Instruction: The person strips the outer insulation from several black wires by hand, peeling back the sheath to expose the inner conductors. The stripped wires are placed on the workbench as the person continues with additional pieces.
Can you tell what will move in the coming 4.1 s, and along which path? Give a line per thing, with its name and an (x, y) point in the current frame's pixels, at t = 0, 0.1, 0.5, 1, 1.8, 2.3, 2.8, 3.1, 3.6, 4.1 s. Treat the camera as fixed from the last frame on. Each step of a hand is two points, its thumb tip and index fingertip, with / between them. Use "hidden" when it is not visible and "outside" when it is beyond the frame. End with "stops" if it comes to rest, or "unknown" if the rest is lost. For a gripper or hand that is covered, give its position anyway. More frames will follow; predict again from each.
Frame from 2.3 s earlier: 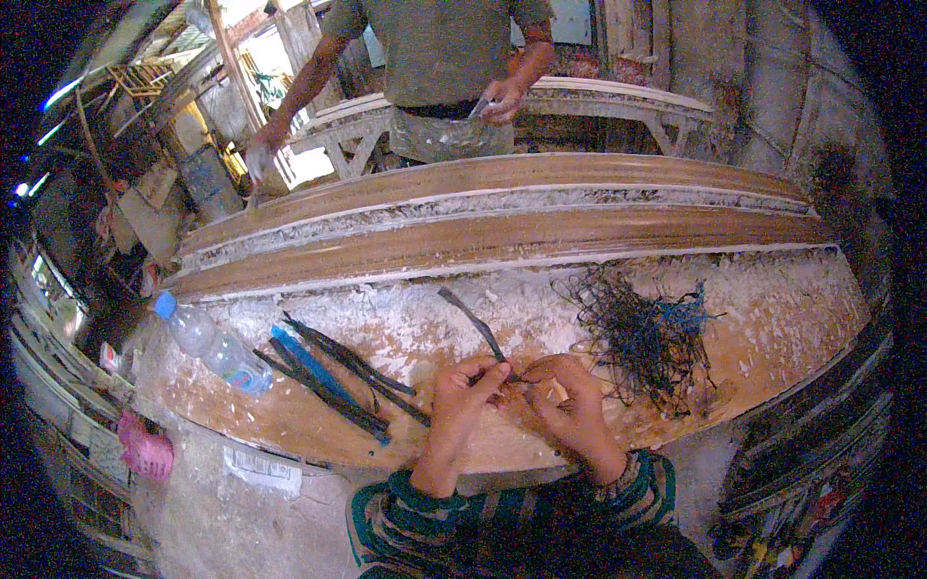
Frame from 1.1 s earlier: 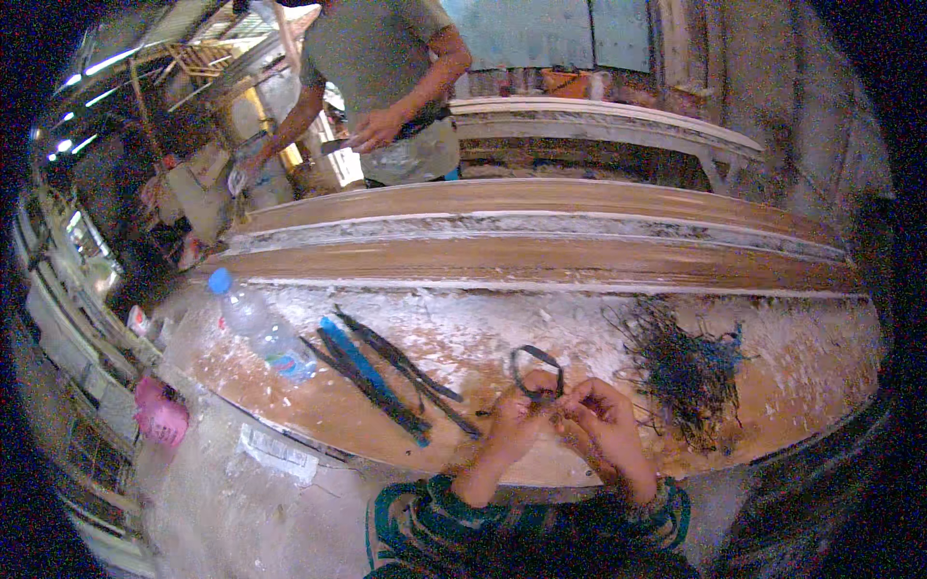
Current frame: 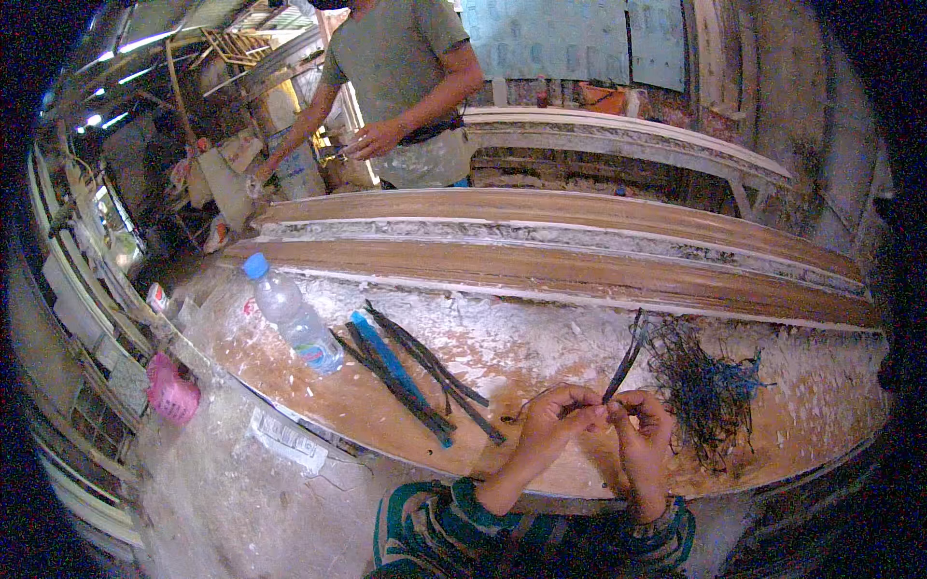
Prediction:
black wire piece: (620, 373) (620, 369) (619, 385) (626, 396) (598, 407) (607, 407) (629, 399) (636, 401) (615, 402) (598, 415)
left hand: (599, 410)/(598, 405) (595, 407)/(596, 401) (593, 412)/(596, 401) (583, 424)/(588, 417) (586, 449)/(611, 436) (600, 458)/(609, 441) (603, 442)/(605, 407) (596, 435)/(608, 404) (593, 429)/(599, 410) (587, 421)/(596, 408)
right hand: (614, 406)/(616, 405) (613, 408)/(615, 406) (612, 416)/(617, 414) (595, 426)/(601, 425) (607, 435)/(610, 432) (610, 445)/(613, 437) (607, 437)/(610, 425) (610, 433)/(611, 429) (606, 433)/(609, 430) (610, 424)/(605, 417)

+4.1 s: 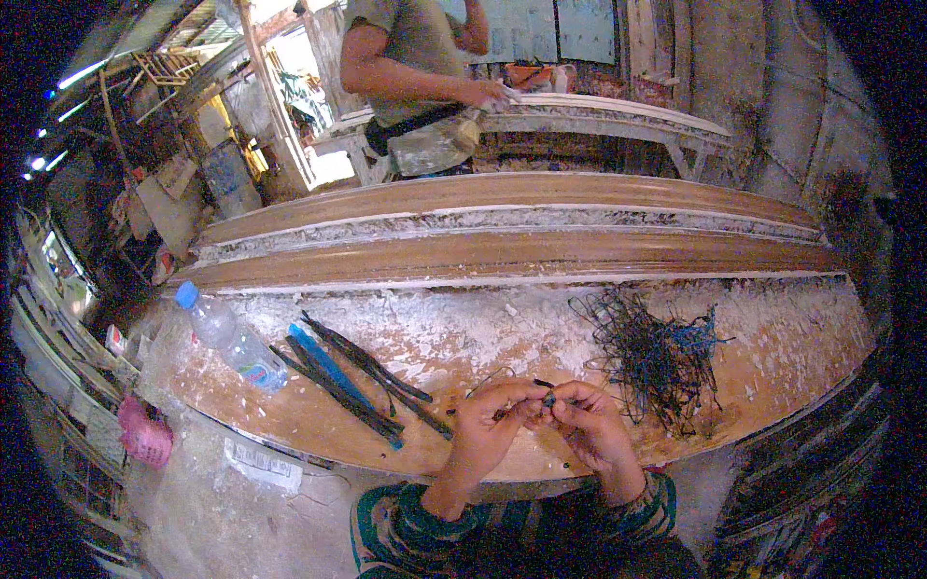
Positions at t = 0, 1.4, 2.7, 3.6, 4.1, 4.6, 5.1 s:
black wire piece: (543, 397) (567, 402) (551, 397) (473, 430) (520, 428) (575, 421) (452, 417)
left hand: (533, 404)/(540, 390) (552, 431)/(538, 363) (532, 412)/(519, 409) (453, 376)/(435, 373) (509, 415)/(490, 410) (548, 465)/(526, 460) (442, 380)/(429, 374)
right hand: (557, 405)/(552, 398) (555, 408)/(564, 397) (577, 421)/(586, 398) (505, 497)/(496, 477) (545, 461)/(550, 455) (610, 383)/(618, 371) (550, 515)/(539, 502)

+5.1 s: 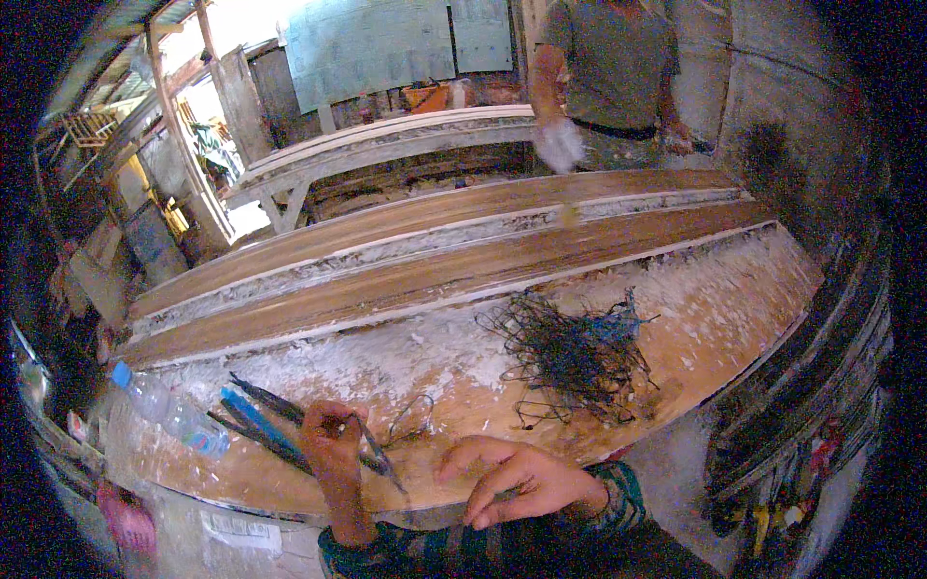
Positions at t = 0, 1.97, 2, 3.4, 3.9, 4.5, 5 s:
black wire piece: (380, 453) (481, 432) (474, 428) (529, 442) (449, 436) (500, 515) outside
left hand: (362, 420)/(347, 416) (467, 462)/(450, 459) (453, 451)/(436, 449) (525, 505)/(514, 494) (414, 418)/(397, 422) (471, 500)/(461, 500) outside
right hand: (485, 533)/(470, 522) (516, 398)/(507, 387) (510, 402)/(501, 391) (534, 391)/(545, 388) (500, 455)/(493, 446) (524, 536)/(537, 522) (566, 571)/(563, 559)

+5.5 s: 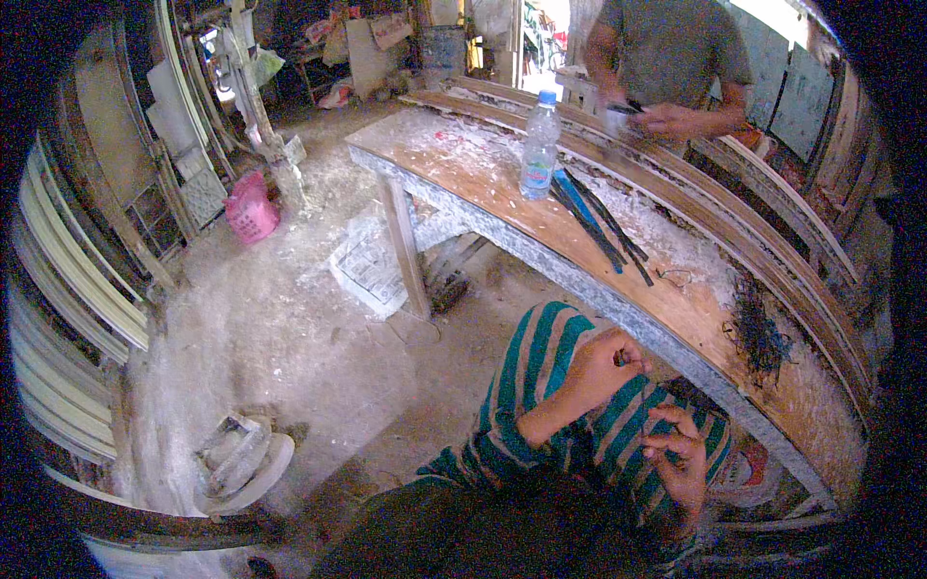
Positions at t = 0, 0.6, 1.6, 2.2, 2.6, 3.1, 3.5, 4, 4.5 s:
black wire piece: (647, 398) (690, 432) (727, 306) (751, 332) (733, 319) (718, 305) (699, 300) (722, 329) (732, 340)
left hand: (643, 365)/(632, 360) (665, 474)/(659, 461) (720, 296)/(720, 290) (731, 376)/(727, 368) (716, 324)/(709, 321) (697, 288)/(691, 288) (682, 264)/(674, 269) (639, 242)/(642, 240) (625, 260)/(632, 254)
right hand: (641, 457)/(647, 445) (707, 408)/(713, 414) (725, 331)/(732, 324) (761, 314)/(764, 307) (741, 320)/(746, 320) (738, 320)/(734, 325) (713, 325)/(711, 330) (724, 333)/(723, 334) (759, 337)/(765, 333)

